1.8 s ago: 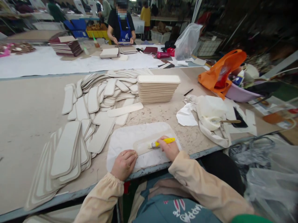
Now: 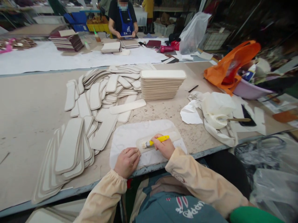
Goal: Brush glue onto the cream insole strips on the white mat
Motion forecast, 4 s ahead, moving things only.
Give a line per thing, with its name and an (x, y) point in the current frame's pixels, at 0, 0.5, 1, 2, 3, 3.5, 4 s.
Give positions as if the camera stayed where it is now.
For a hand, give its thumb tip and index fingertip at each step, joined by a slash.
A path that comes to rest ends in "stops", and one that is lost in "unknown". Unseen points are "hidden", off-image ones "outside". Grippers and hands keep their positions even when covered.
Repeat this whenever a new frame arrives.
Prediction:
yellow-handled glue brush: (156, 141) (161, 142) (166, 137) (173, 147) (168, 145) (184, 139) (151, 154)
right hand: (153, 139)/(153, 143) (156, 140)/(156, 144) (165, 134)/(164, 138) (173, 147)/(172, 147) (171, 144)/(170, 144) (182, 135)/(180, 139) (149, 153)/(146, 154)

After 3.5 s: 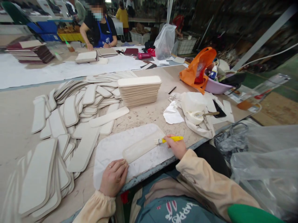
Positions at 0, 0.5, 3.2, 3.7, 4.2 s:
yellow-handled glue brush: (169, 140) (138, 163) (211, 120) stops
cream insole strip: hidden hidden (112, 115) (111, 115) (118, 138)
left hand: (126, 168)/(130, 165) (126, 167)/(130, 165) (99, 121)/(96, 119) (97, 122)/(93, 119) (109, 147)/(109, 147)
right hand: (165, 137)/(165, 141) (134, 164)/(131, 165) unknown

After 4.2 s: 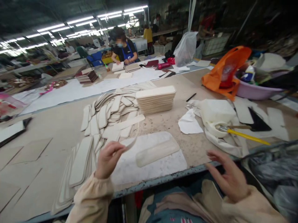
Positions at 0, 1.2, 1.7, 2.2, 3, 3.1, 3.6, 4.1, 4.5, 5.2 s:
beige insole base strip: (157, 152) (157, 152) (157, 152) (157, 152) (164, 158) (168, 153) (180, 108) outside hidden (170, 20)
cream insole strip: (132, 142) (156, 152) (155, 153) (153, 154) (160, 150) (161, 148) (171, 127) (191, 96) (184, 90) (162, 90)
left hand: (124, 149)/(125, 148) (140, 156)/(136, 155) (140, 157)/(136, 155) (141, 157)/(137, 155) (145, 153)/(141, 149) (146, 144)/(142, 141) (156, 110)/(153, 113) (171, 67)/(163, 80) (162, 58)/(158, 67) (141, 77)/(143, 72)
right hand: (203, 168)/(204, 154) (170, 141)/(171, 134) (170, 142)/(172, 133) (154, 164)/(156, 147) (174, 148)/(173, 134) (174, 148)/(171, 136) (176, 125)/(176, 129) (196, 97)/(189, 102) (189, 91)/(185, 97) (175, 93)/(171, 98)

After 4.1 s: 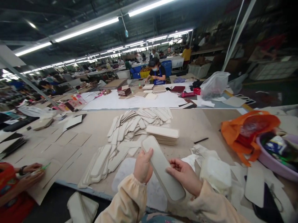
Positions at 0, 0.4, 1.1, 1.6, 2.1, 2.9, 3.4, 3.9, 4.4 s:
beige insole base strip: (162, 169) (157, 164) (147, 149) (145, 144) (148, 137) (149, 142) (148, 143) (149, 146) (149, 143)
cream insole strip: (163, 167) (158, 163) (151, 151) (150, 147) (153, 141) (154, 146) stops
left hand: (154, 148)/(153, 146) (150, 142)/(150, 140) (144, 134)/(146, 132) (144, 131)/(146, 130) (151, 134)/(151, 129) (153, 138)/(153, 134) (147, 135)/(149, 135) (147, 138)/(148, 138) (149, 140)/(152, 134)
right hand: (166, 169)/(167, 166) (162, 165)/(163, 162) (154, 160)/(157, 157) (153, 156)/(156, 154) (155, 140)/(156, 143) (154, 142)/(159, 145) (152, 144)/(156, 145) (153, 144)/(156, 145) (152, 137)/(156, 140)

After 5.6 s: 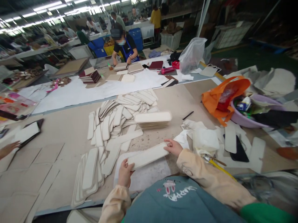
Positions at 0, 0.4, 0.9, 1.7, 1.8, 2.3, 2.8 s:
left hand: (133, 162)/(130, 157) (137, 167)/(137, 166) (138, 167)/(137, 167) stops
right hand: (165, 147)/(164, 142) (164, 152)/(164, 147) (164, 152)/(165, 148) stops

